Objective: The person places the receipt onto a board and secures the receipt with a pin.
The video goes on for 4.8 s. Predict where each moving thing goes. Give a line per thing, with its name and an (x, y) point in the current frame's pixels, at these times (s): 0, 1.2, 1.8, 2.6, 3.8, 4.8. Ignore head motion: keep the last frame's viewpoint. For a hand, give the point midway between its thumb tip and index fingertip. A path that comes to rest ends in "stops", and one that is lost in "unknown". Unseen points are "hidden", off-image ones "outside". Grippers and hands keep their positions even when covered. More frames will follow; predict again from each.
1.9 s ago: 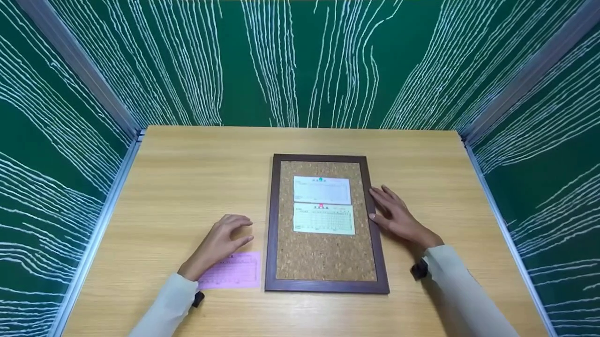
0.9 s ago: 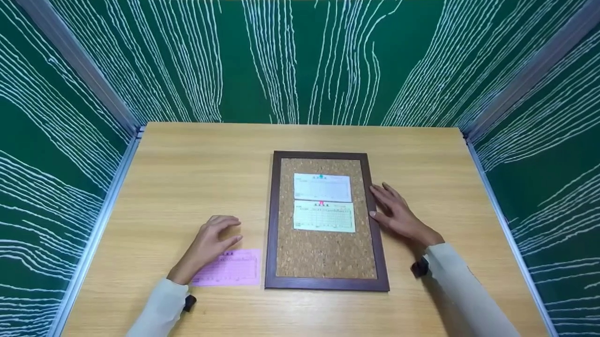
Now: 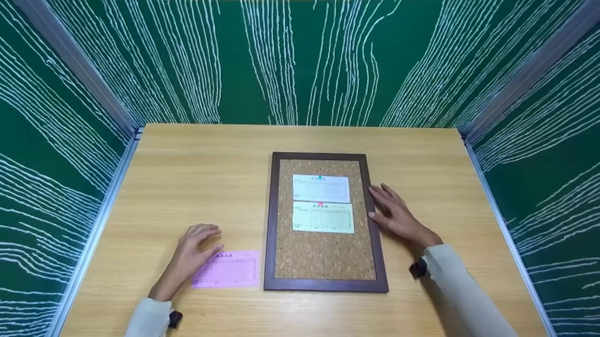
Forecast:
pink receipt: (226, 269) (226, 269) (226, 269) (225, 270) (220, 260) (222, 253)
left hand: (234, 237) (213, 249) (211, 253) (210, 255) (205, 247) (206, 240)

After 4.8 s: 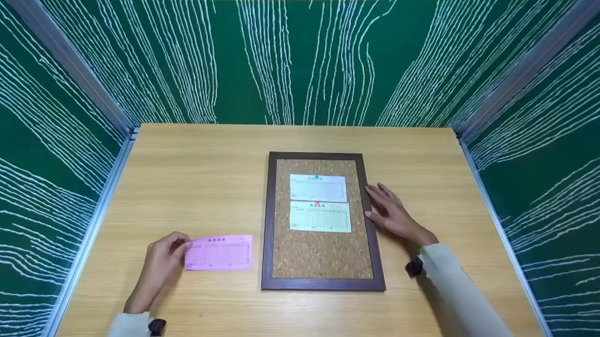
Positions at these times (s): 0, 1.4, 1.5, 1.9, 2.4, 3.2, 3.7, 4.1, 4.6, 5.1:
pink receipt: (218, 253) (222, 240) (223, 239) (224, 238) (225, 235) (229, 233) (231, 232) (235, 231) (238, 231) (241, 230)
left hand: (203, 241) (205, 230) (205, 230) (206, 228) (207, 226) (210, 225) (212, 225) (217, 223) (220, 223) (222, 222)

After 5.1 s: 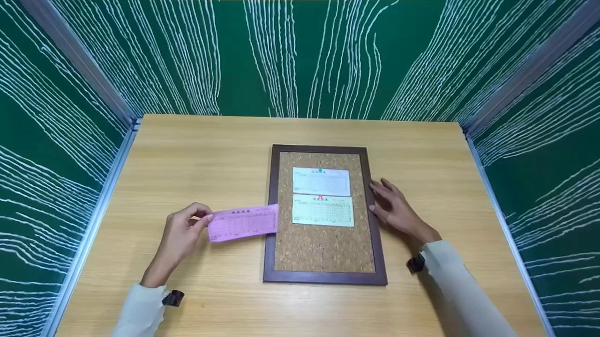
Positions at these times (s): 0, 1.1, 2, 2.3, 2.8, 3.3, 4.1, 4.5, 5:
pink receipt: (244, 223) (246, 223) (252, 222) (254, 222) (257, 222) (260, 223) (269, 225) (275, 226) (286, 227)
left hand: (225, 215) (227, 214) (233, 213) (235, 213) (238, 213) (242, 213) (249, 216) (256, 216) (267, 215)
right hand: (382, 193) (360, 201) (340, 215) (333, 219) (323, 223) (313, 226) (309, 231) (314, 231) (329, 235)

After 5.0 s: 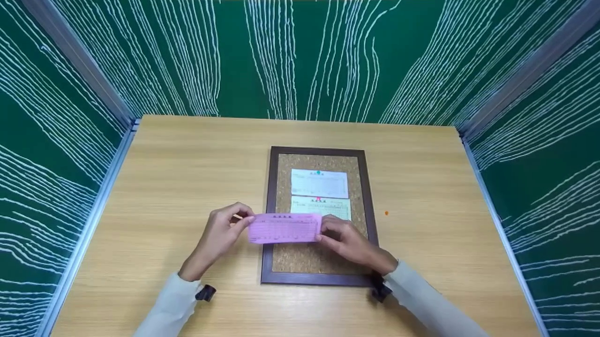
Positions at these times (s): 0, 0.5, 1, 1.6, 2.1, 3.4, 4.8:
pink receipt: (284, 228) (297, 230) (302, 232) (309, 234) (314, 236) (321, 244) (322, 246)
left hand: (265, 216) (279, 219) (285, 220) (291, 220) (296, 221) (305, 229) (306, 230)
right hand: (327, 237) (341, 240) (346, 243) (353, 244) (357, 249) (363, 259) (365, 260)

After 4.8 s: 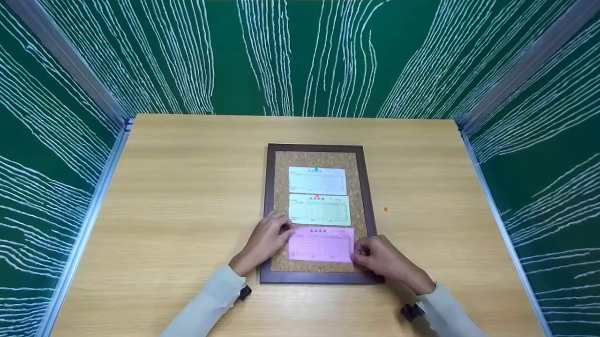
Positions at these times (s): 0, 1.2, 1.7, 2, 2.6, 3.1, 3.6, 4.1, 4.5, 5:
right hand: (365, 257) (364, 254) (363, 255) (364, 254) (364, 254) (365, 254) (363, 252) (364, 248) (374, 237) (385, 229)

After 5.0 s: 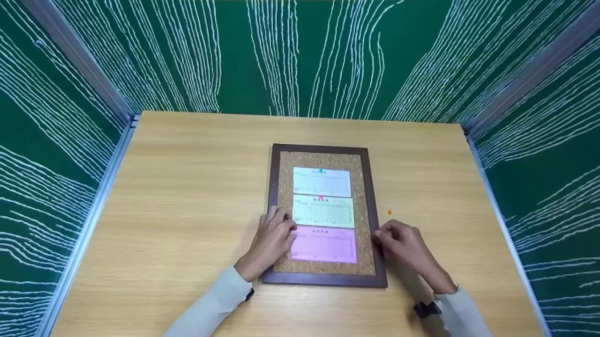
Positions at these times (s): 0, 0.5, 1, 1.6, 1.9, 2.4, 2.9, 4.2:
left hand: (308, 229) (308, 232) (308, 236) stops
right hand: (389, 233) (399, 219) (401, 214) (408, 210) (406, 210) stops

